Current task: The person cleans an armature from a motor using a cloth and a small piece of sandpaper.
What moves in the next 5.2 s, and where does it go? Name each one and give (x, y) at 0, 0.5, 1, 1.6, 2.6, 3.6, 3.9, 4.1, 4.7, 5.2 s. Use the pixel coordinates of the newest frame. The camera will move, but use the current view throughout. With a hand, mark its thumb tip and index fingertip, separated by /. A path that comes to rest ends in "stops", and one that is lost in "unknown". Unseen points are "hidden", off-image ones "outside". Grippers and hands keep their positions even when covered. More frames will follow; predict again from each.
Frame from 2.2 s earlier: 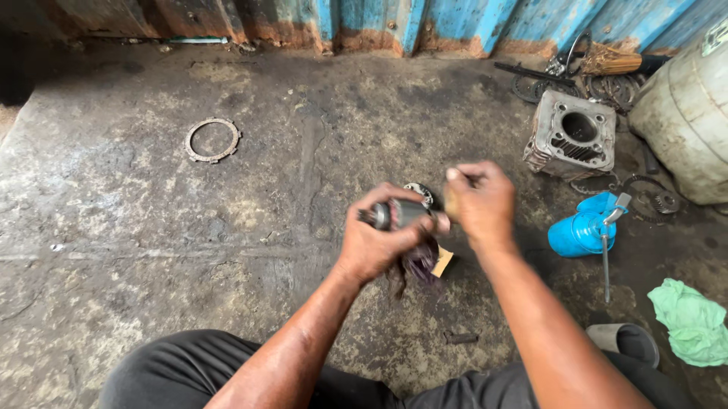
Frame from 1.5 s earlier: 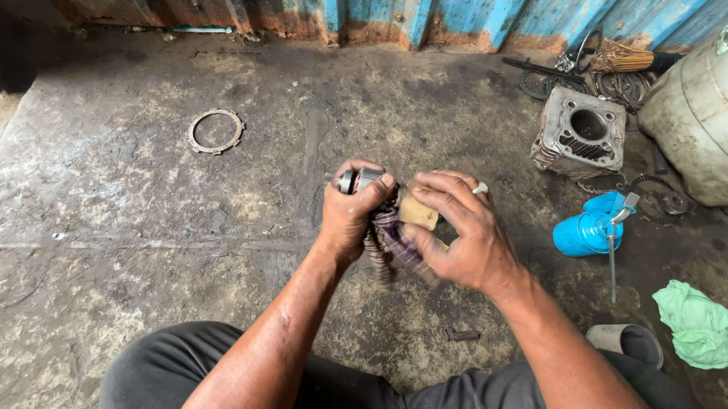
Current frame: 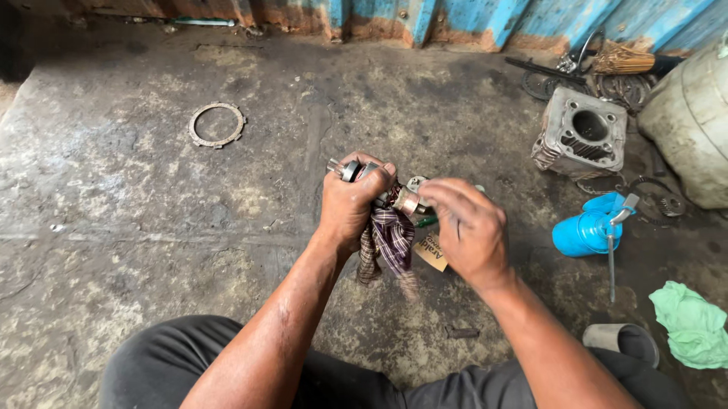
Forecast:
motor armature: (375, 185) (377, 183) (378, 183) (375, 186) (374, 183) (375, 183) (375, 183) (373, 185) (390, 183) (392, 184)
left hand: (389, 169)/(383, 173) (390, 169)/(383, 172) (393, 166)/(387, 172) (389, 167)/(381, 173) (389, 165)/(378, 173) (389, 166)/(378, 172) (388, 166)/(379, 171) (388, 169)/(379, 174) (411, 190)/(398, 165) (411, 186)/(399, 166)
right hand: (436, 204)/(419, 196) (432, 204)/(420, 199) (438, 206)/(418, 201) (435, 204)/(418, 199) (437, 201)/(415, 197) (447, 196)/(427, 190) (440, 202)/(424, 191) (447, 197)/(429, 186) (432, 218)/(429, 206) (425, 228)/(438, 199)

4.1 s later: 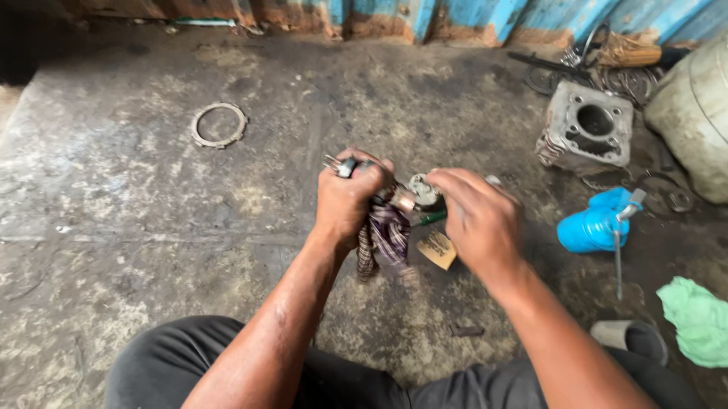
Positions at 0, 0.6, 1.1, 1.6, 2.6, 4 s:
motor armature: (372, 184) (389, 182) (391, 182) (396, 189) (387, 189) (402, 185)
purple striped cloth: (386, 236) (391, 239) (396, 239) (395, 249) stops
small tan sandpaper piece: hidden hidden (443, 216) (442, 238) (439, 231) (459, 207)
left hand: (387, 167)/(377, 173) (410, 188)/(396, 163) (409, 184)/(397, 164) (416, 191)/(409, 177) (404, 185)/(397, 171) (418, 204)/(409, 159)
right hand: (446, 194)/(427, 184) (431, 216)/(428, 204) (424, 226)/(437, 197) (432, 213)/(438, 207) (432, 222)/(442, 210) (442, 204)/(454, 196)

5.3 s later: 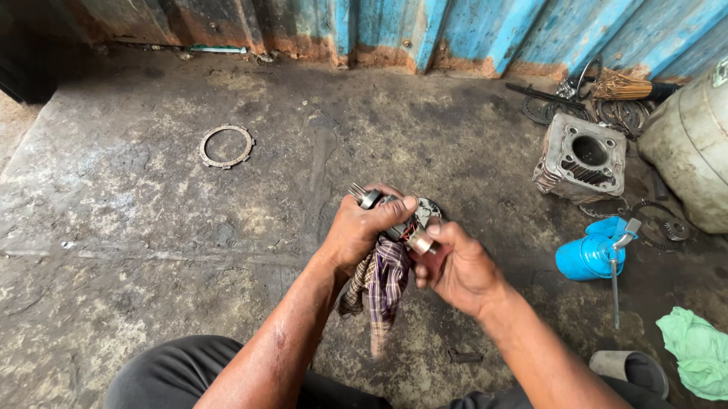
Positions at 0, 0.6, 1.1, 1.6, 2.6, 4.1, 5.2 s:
motor armature: (394, 219) (390, 216) (379, 214) (381, 214) (388, 202) (385, 210) (352, 197)
purple striped cloth: (381, 281) (386, 279) (382, 282) (385, 279) (410, 250) (428, 227) (352, 351)
small tan sandpaper piece: (430, 257) (441, 243) (430, 260) (430, 252) hidden hidden (451, 241)
left hand: (411, 203)/(406, 208) (407, 206)/(404, 206) (396, 209)/(396, 204) (396, 210)/(396, 201) (406, 214)/(395, 176) (414, 202)/(406, 197) (322, 166)/(350, 173)
right hand: (427, 232)/(429, 235) (432, 242)/(437, 236) (414, 248)/(423, 238) (413, 249)/(425, 239) (423, 254)/(415, 235) (427, 236)/(427, 216) (359, 344)/(358, 326)

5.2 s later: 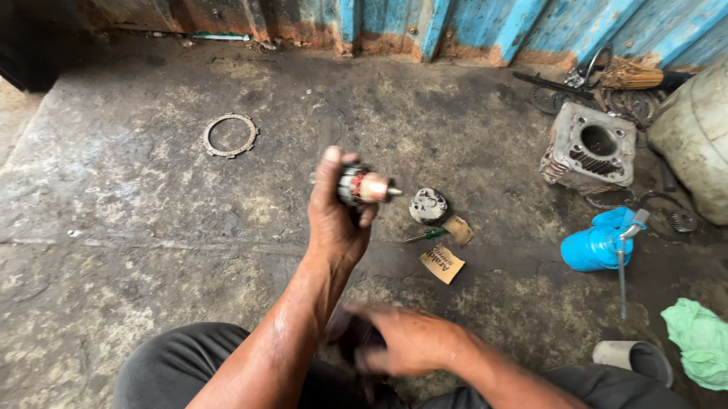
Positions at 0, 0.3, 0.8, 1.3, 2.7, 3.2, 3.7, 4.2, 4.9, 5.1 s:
motor armature: (358, 185) (373, 195) (373, 194) (391, 202) (390, 200) (401, 210) (411, 217) (398, 196) (395, 201) (416, 216)
small tan sandpaper piece: (457, 229) (451, 226) (461, 209) (446, 201) (463, 223) (459, 212) (442, 208) (450, 243) (468, 212) (468, 196)
left hand: (328, 153)/(356, 161) (366, 164)/(367, 178) (364, 167)/(367, 174) (409, 194)/(396, 187) (400, 188)/(388, 183) (423, 206)/(410, 197) (432, 220)/(420, 209) (413, 194)/(410, 178) (415, 193)/(404, 185) (440, 218)/(428, 202)
right hand: (364, 332)/(363, 315) (436, 242)/(451, 218) (462, 211)/(467, 203) (440, 183)/(439, 179) (464, 199)/(466, 198) (447, 191)/(449, 190) (443, 194)/(445, 191) (435, 220)/(424, 204) (465, 187)/(463, 191) (458, 180)/(463, 184)

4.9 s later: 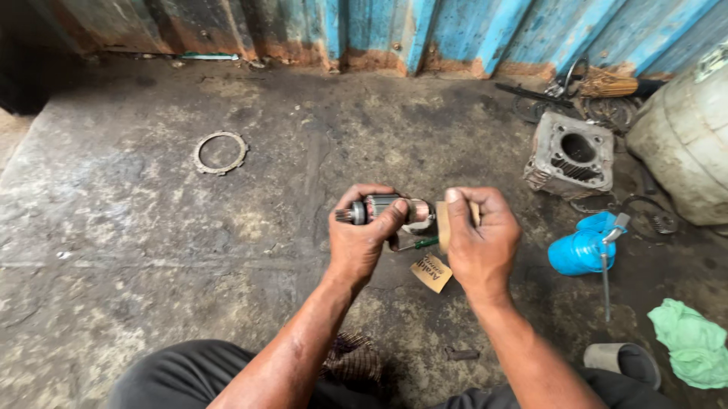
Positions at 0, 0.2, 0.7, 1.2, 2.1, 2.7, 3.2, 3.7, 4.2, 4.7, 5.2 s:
motor armature: (383, 210) (404, 224) (410, 231) (408, 232) (389, 211) (394, 214) (405, 210) (380, 203) (404, 220) (402, 221) (404, 215)
small tan sandpaper piece: (452, 220) (452, 204) (453, 201) (445, 206) (441, 229) (485, 210) (459, 221) (461, 226) (453, 202) (451, 205) (487, 217)
left hand: (402, 202)/(392, 194) (427, 226)/(415, 211) (439, 235)/(424, 218) (432, 238)/(420, 222) (410, 209)/(399, 197) (415, 227)/(402, 198) (422, 232)/(406, 187) (399, 203)/(388, 183) (426, 231)/(413, 210) (424, 230)/(412, 210) (419, 231)/(407, 201)
right hand: (451, 196)/(450, 199) (445, 188)/(450, 192) (443, 190)/(446, 195) (442, 198)/(445, 202) (434, 205)/(438, 208) (477, 192)/(480, 194) (469, 195)/(457, 194) (462, 199)/(465, 194) (450, 192)/(450, 195) (442, 197)/(445, 202) (488, 191)/(493, 190)

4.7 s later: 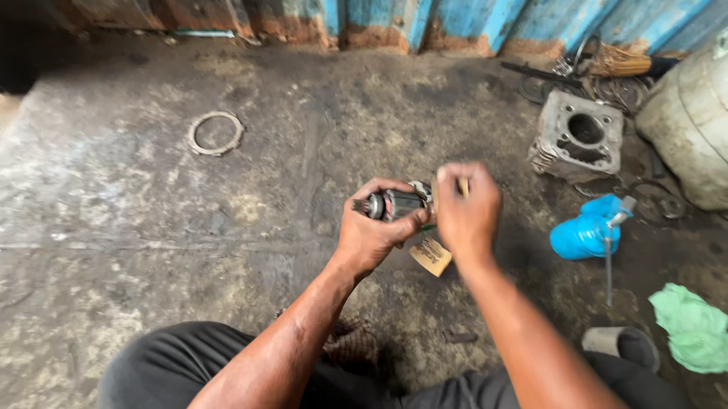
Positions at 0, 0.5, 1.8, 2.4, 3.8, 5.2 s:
motor armature: (399, 207) (401, 200) (390, 202) (394, 211) (383, 181) (395, 203)
small tan sandpaper piece: (449, 190) (486, 203) (452, 201) (444, 194) hidden (455, 187)
left hand: (422, 216)/(409, 195) (416, 217)/(404, 186) (396, 186)/(397, 183) (421, 217)/(417, 201) (402, 184)/(399, 164) (413, 217)/(409, 192)
right hand: (441, 182)/(443, 187) (488, 176)/(493, 175) (431, 185)/(440, 186) (431, 183)/(435, 187) (426, 182)/(432, 197) (438, 181)/(440, 188)

